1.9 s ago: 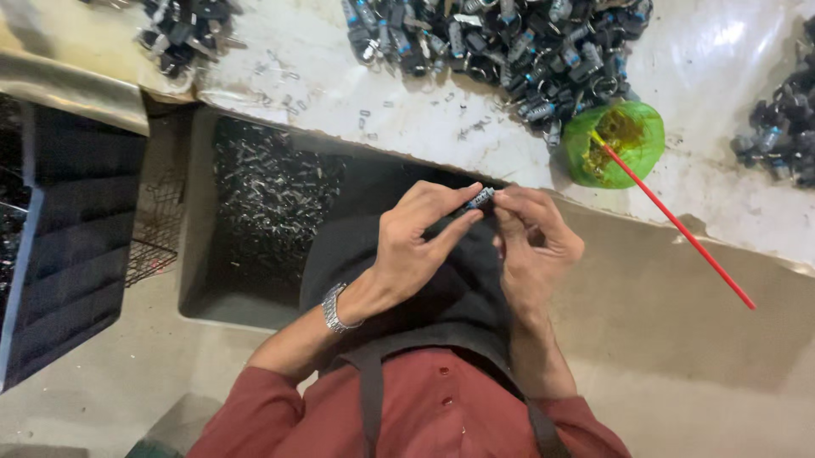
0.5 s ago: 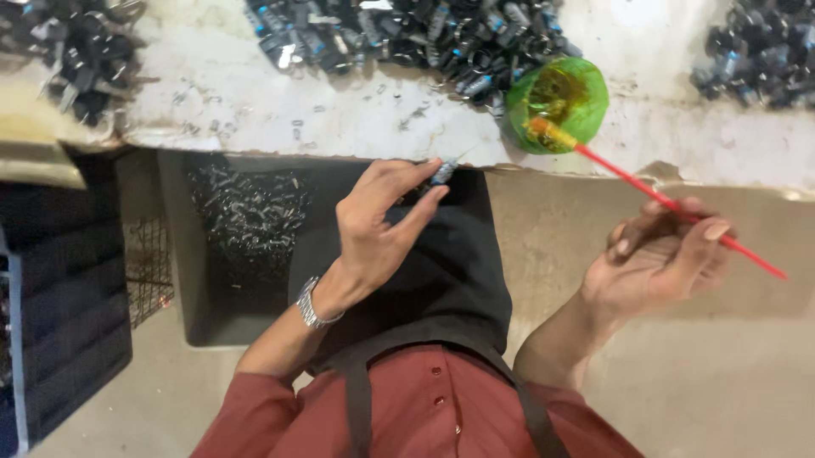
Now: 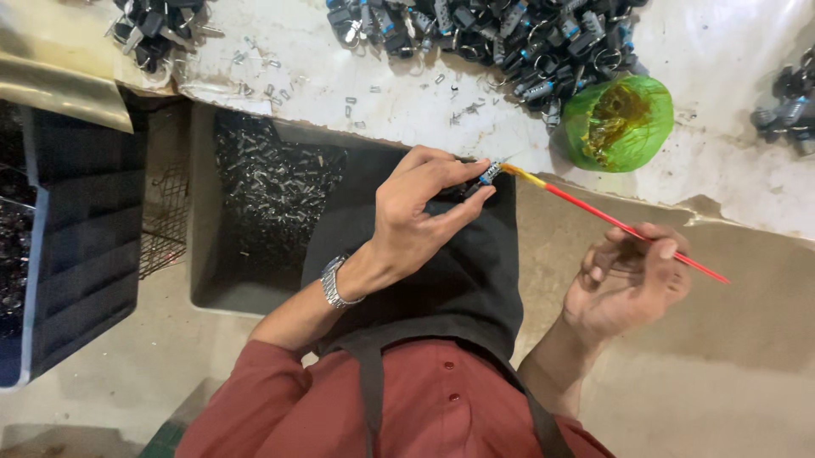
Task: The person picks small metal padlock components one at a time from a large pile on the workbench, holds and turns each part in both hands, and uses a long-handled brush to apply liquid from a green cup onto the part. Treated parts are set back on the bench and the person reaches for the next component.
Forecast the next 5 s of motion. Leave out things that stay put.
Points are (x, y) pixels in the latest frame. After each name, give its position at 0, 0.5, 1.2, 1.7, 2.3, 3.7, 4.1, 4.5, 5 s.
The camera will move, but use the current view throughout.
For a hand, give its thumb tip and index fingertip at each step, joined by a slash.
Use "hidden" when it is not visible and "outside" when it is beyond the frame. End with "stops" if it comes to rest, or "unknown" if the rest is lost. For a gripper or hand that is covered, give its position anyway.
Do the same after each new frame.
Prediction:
red long-handled brush: (614, 223) (706, 213) (695, 207) (695, 207) (695, 207) (685, 215) (651, 236) (611, 239) (691, 234)
lock cylinder with keys: (488, 176) (514, 172) hidden hidden hidden hidden hidden hidden hidden
lock cylinder with keys: hidden hidden (362, 36) (399, 122) (481, 185) (489, 187) (505, 190) (494, 190) (409, 175)
left hand: (483, 190)/(481, 158) (505, 188)/(502, 158) (380, 59)/(396, 30) (405, 143)/(397, 113) (476, 203)/(480, 162) (482, 202)/(490, 170) (500, 206)/(500, 176) (490, 205)/(489, 175) (411, 184)/(404, 165)
right hand: (677, 248)/(645, 237) (776, 259)/(740, 231) (526, 202)/(535, 188) (473, 163)/(487, 123) (493, 191)/(504, 182) (710, 239)/(699, 217) (726, 276)/(683, 255) (675, 270)/(641, 251) (737, 272)/(704, 239)

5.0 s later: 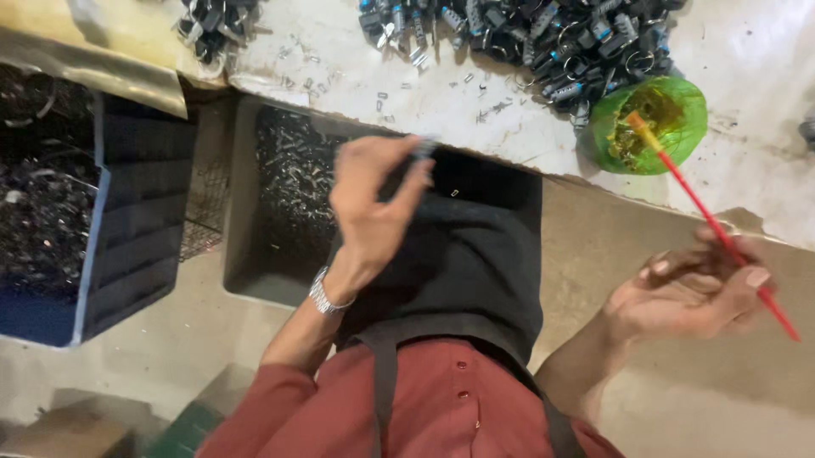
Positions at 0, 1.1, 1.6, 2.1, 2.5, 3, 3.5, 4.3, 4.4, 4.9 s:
red long-handled brush: (713, 225) (714, 204) (714, 204) (714, 204) (714, 204) (714, 204) (714, 204) (635, 223) (634, 223) (697, 221)
lock cylinder with keys: hidden (353, 26) (424, 130) (484, 150) (506, 174) (517, 183) (509, 180) (524, 164) (520, 162) (503, 164)
left hand: (424, 161)/(416, 139) (369, 37)/(348, 3) (431, 126)/(438, 126) (477, 167)/(482, 139) (499, 192)/(503, 156) (500, 200)/(511, 168) (502, 199)/(510, 162) (518, 183)/(516, 150) (513, 181)/(514, 148) (494, 180)/(490, 150)
right hand: (765, 270)/(731, 235) (503, 142)/(528, 100) (523, 134)/(532, 121) (527, 154)/(533, 141) (526, 183)/(534, 171) (526, 193)/(534, 188) (663, 205)/(669, 190) (691, 258)/(664, 237) (694, 258)/(666, 236) (764, 274)/(730, 243)

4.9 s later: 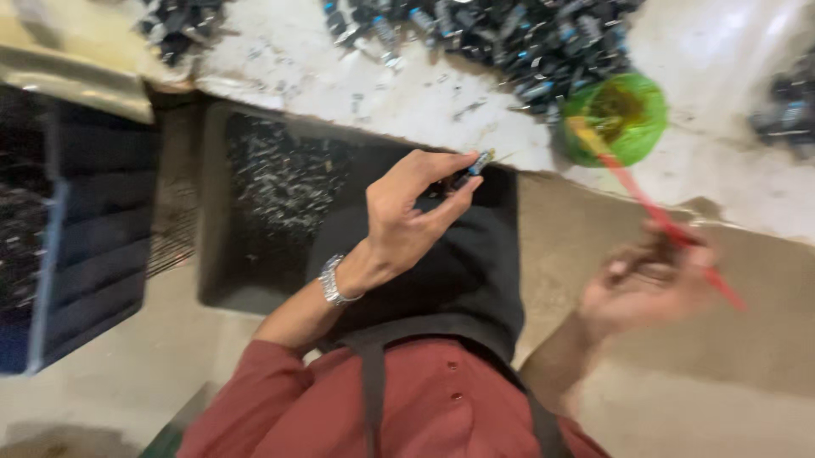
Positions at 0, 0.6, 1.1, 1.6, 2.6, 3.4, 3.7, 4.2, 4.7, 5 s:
red long-handled brush: (656, 212) (675, 198) (675, 198) (675, 198) (675, 198) (637, 199) (602, 208) (633, 202) (698, 162) (698, 162)
lock cylinder with keys: hidden hidden (294, 43) (473, 174) (486, 193) (482, 167) (494, 171) (494, 173) hidden hidden
left hand: (470, 181)/(465, 153) (349, 31)/(320, 7) (305, 60)/(288, 27) (471, 189)/(461, 162) (480, 202)/(475, 182) (477, 182)/(477, 151) (488, 188)/(489, 158) (487, 190)/(487, 163) (374, 146)/(390, 117) (375, 61)/(383, 24)
right hand: (716, 258)/(686, 231) (542, 199)/(539, 197) (460, 175)/(487, 122) (498, 188)/(502, 177) (503, 197)/(514, 192) (657, 216)/(649, 205) (621, 223)/(615, 213) (651, 215)/(645, 210) (643, 179)/(630, 189) (489, 187)/(504, 170)

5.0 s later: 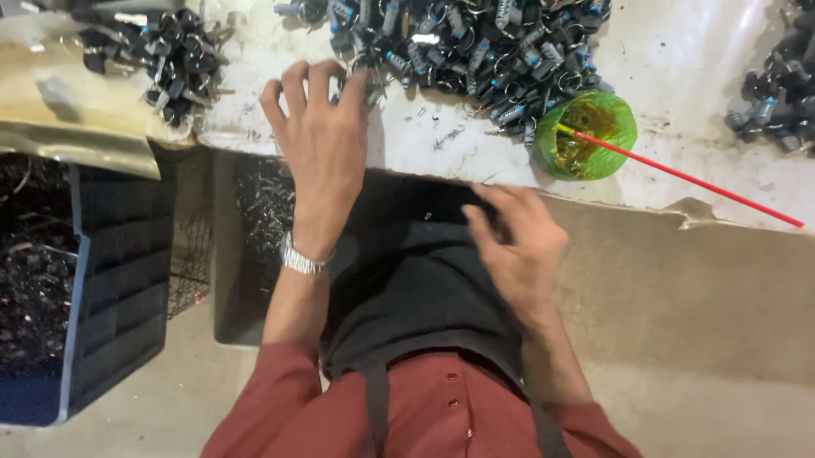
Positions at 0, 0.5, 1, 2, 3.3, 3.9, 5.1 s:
lock cylinder with keys: (350, 87) (371, 149) (389, 171) (414, 177) (409, 183) (429, 192) (471, 210)
left hand: (357, 104)/(360, 72) (376, 151)/(355, 138) (392, 184)/(376, 156) (414, 191)/(404, 162) (411, 196)/(401, 167) (431, 205)/(416, 179) (455, 229)/(457, 211)
right hand: (476, 211)/(488, 193) (427, 185)/(439, 141) (457, 165)/(456, 152) (448, 187)/(455, 150) (466, 192)/(470, 185) (476, 167)/(478, 156) (479, 222)/(489, 214)

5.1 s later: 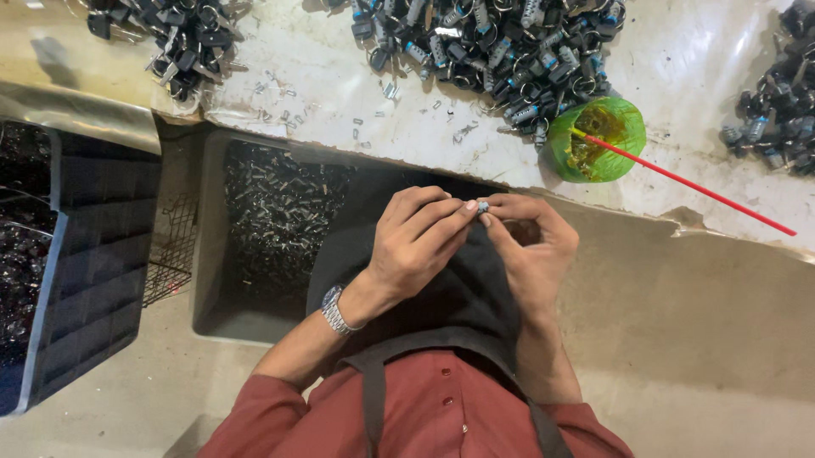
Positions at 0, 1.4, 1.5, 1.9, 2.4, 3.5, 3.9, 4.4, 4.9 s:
red long-handled brush: (684, 182) (713, 231) (681, 211) (647, 231) (601, 237) (663, 209) stops
lock cylinder with keys: (481, 206) (467, 203) (459, 192) (479, 190) (485, 189) hidden hidden hidden hidden
lock cylinder with keys: hidden hidden hidden hidden hidden hidden (317, 74) (320, 93) (461, 197)
left hand: (467, 224)/(472, 204) (464, 216)/(462, 186) (459, 208)/(457, 179) (480, 204)/(475, 174) (484, 205)/(480, 176) (374, 66)/(361, 48) (314, 98)/(321, 71) (313, 110)/(307, 92) (444, 199)/(459, 166)
right hand: (488, 219)/(499, 211) (689, 205)/(683, 190) (672, 201)/(659, 188) (670, 243)/(652, 229) (619, 245)/(606, 232) (525, 218)/(527, 208) (454, 197)/(477, 147) (498, 206)/(495, 194) (512, 215)/(513, 208)

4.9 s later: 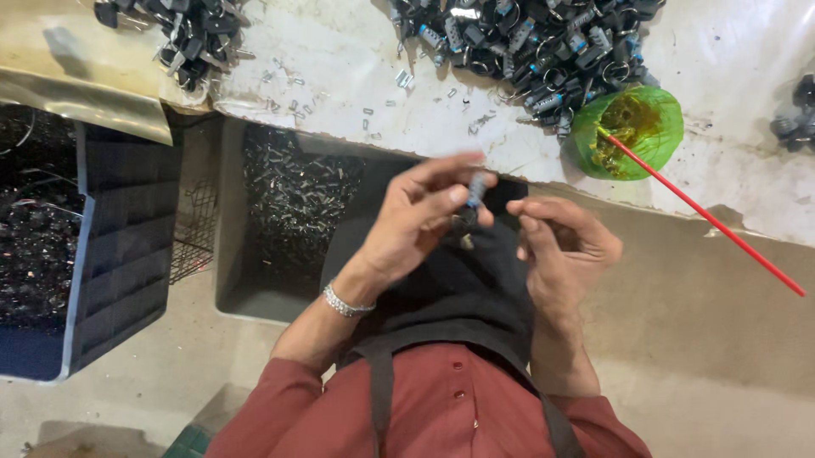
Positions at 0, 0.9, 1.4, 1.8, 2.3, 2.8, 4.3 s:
red long-handled brush: (700, 210) (700, 210) (703, 218) (601, 233) (600, 239) (685, 213) (687, 213)
lock cylinder with keys: (475, 195) (508, 225) (495, 204) (485, 191) (489, 195) hidden hidden
left hand: (457, 197)/(474, 160) (489, 224)/(495, 195) (474, 203)/(486, 190) (463, 188)/(478, 184) (467, 189)/(484, 184) (324, 180)/(323, 169) (401, 143)/(434, 148)
right hand: (529, 213)/(531, 206) (518, 229)/(535, 221) (739, 233)/(702, 223) (649, 258)/(632, 242) (647, 264)/(638, 248) (673, 206)/(665, 198) (459, 187)/(484, 131)

